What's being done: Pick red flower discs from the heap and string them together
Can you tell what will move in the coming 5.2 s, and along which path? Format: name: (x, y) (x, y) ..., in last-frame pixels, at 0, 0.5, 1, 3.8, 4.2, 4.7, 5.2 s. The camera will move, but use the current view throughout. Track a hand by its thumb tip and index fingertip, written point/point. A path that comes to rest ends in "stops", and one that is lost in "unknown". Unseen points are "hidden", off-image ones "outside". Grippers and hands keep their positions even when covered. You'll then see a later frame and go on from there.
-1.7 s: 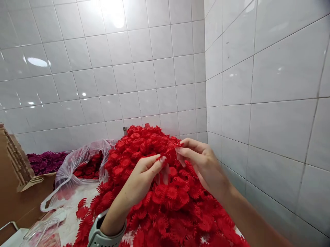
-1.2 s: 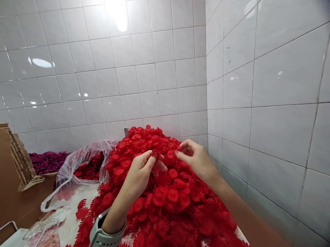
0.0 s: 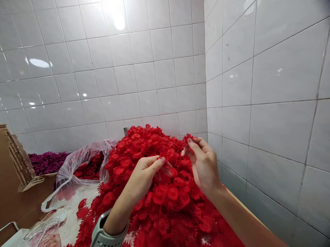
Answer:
small stack of red flower discs: (161, 161) (164, 164) (148, 149) (141, 147) (158, 154) (161, 161) (165, 166)
left hand: (167, 156)/(173, 171) (169, 159)/(178, 173) (150, 147)/(153, 152) (148, 149)/(145, 139) (165, 155)/(164, 152) (168, 162)/(173, 150) (173, 169)/(179, 153)
right hand: (187, 139)/(187, 144) (168, 158)/(172, 165) (174, 155)/(175, 157) (183, 157)/(179, 159) (177, 150)/(172, 150) (162, 173)/(154, 153) (163, 172)/(156, 165)

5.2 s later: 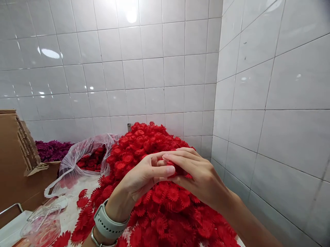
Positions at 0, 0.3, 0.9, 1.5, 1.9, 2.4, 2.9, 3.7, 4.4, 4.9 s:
small stack of red flower discs: (170, 165) (173, 172) (162, 151) (173, 167) (171, 160) (210, 179) (203, 170) (211, 177) (190, 170) (182, 165)
left hand: (179, 169)/(185, 153) (184, 180)/(193, 155) (168, 154)/(165, 141) (183, 171)/(184, 151) (183, 169)/(174, 143) (221, 192)/(192, 156) (210, 177)/(195, 158) (218, 188)/(199, 161) (210, 178)/(191, 174) (193, 168)/(179, 165)
right hand: (167, 171)/(160, 164) (168, 173)/(163, 171) (170, 170)/(175, 132) (171, 168)/(167, 149) (198, 184)/(181, 144) (220, 158)/(202, 177) (209, 147)/(198, 156) (215, 151)/(214, 179) (238, 143)/(220, 157) (226, 136)/(210, 146)

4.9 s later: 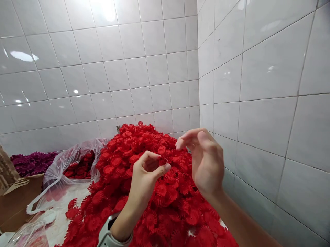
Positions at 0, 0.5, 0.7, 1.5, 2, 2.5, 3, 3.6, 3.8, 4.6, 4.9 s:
small stack of red flower discs: (162, 163) (157, 153) (155, 156) (156, 158) (158, 159) (158, 156) (155, 158) (144, 157) (146, 162) (154, 157) (155, 157)
red flower disc: hidden hidden hidden hidden hidden hidden hidden (166, 146) (159, 153) hidden hidden
left hand: (172, 164)/(160, 163) (162, 165)/(156, 141) (160, 167)/(158, 145) (160, 167)/(162, 147) (163, 169)/(165, 148) (165, 170)/(162, 146) (154, 158)/(152, 164) (144, 154)/(140, 157) (149, 155)/(149, 153) (154, 157)/(159, 161) (155, 157)/(157, 167)
right hand: (194, 131)/(182, 141) (158, 153)/(158, 142) (157, 157)/(155, 147) (154, 162)/(162, 152) (157, 163)/(164, 154) (158, 160)/(163, 153) (158, 155)/(166, 152) (167, 143)/(173, 142) (159, 151)/(165, 148) (156, 157)/(165, 150) (156, 160)/(165, 149)

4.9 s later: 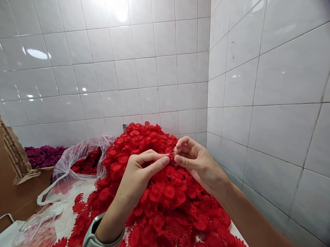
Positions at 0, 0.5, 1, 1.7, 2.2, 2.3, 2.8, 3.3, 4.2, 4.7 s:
small stack of red flower discs: (170, 157) (169, 156) (164, 157) (154, 156) (161, 157) (157, 154) (160, 152) (163, 158) (155, 153) (156, 153)
left hand: (169, 158)/(171, 168) (169, 158)/(169, 167) (167, 157)/(165, 163) (154, 149)/(150, 158) (162, 152)/(162, 155) (159, 150)/(159, 154) (163, 152)/(166, 156) (171, 159)/(157, 171) (162, 149)/(146, 168) (159, 146)/(146, 171)
right hand: (172, 160)/(180, 150) (171, 159)/(179, 153) (170, 156)/(177, 153) (175, 146)/(183, 149) (172, 150)/(178, 153) (174, 148)/(177, 152) (175, 156)/(168, 160) (180, 154)/(171, 158) (189, 146)/(178, 146) (176, 163)/(156, 152)

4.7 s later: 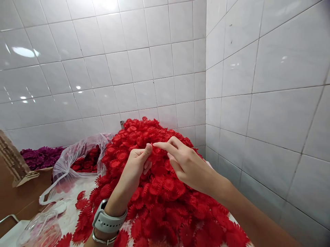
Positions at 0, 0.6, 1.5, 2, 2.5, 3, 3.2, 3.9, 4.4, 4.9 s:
small stack of red flower discs: (152, 148) (159, 153) (164, 157) (166, 160) hidden hidden hidden hidden hidden hidden
small stack of red flower discs: hidden hidden hidden hidden hidden (164, 147) (163, 146) (163, 149) (163, 155) (160, 157)
left hand: (154, 140)/(143, 166) (160, 145)/(156, 173) (168, 152)/(159, 171) (173, 157)/(159, 175) (158, 154)/(156, 157) (164, 148)/(163, 155) (162, 146)/(158, 153) (163, 149)/(162, 162) (165, 153)/(162, 164) (166, 156)/(162, 161)
right hand: (172, 157)/(152, 147) (171, 159)/(160, 160) (173, 160)/(165, 161) (174, 156)/(166, 159) (181, 149)/(168, 142) (169, 147)/(163, 135) (167, 147)/(163, 137) (166, 149)/(167, 140) (164, 154)/(163, 145) (171, 144)/(170, 138)

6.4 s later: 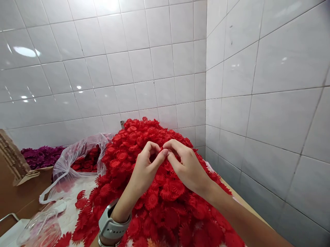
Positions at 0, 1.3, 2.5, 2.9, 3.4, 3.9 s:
small stack of red flower discs: (162, 150) (154, 149) (158, 152) (153, 153) (157, 154) (150, 157)
left hand: (166, 150)/(161, 155) (160, 146)/(148, 166) (165, 150)/(148, 170) (159, 147)/(154, 160) (166, 147)/(151, 169) (150, 148)/(155, 151)
right hand: (168, 151)/(162, 156) (169, 151)/(172, 162) (161, 159)/(173, 168) (168, 145)/(179, 154) (158, 158)/(166, 166) (165, 148)/(167, 150)

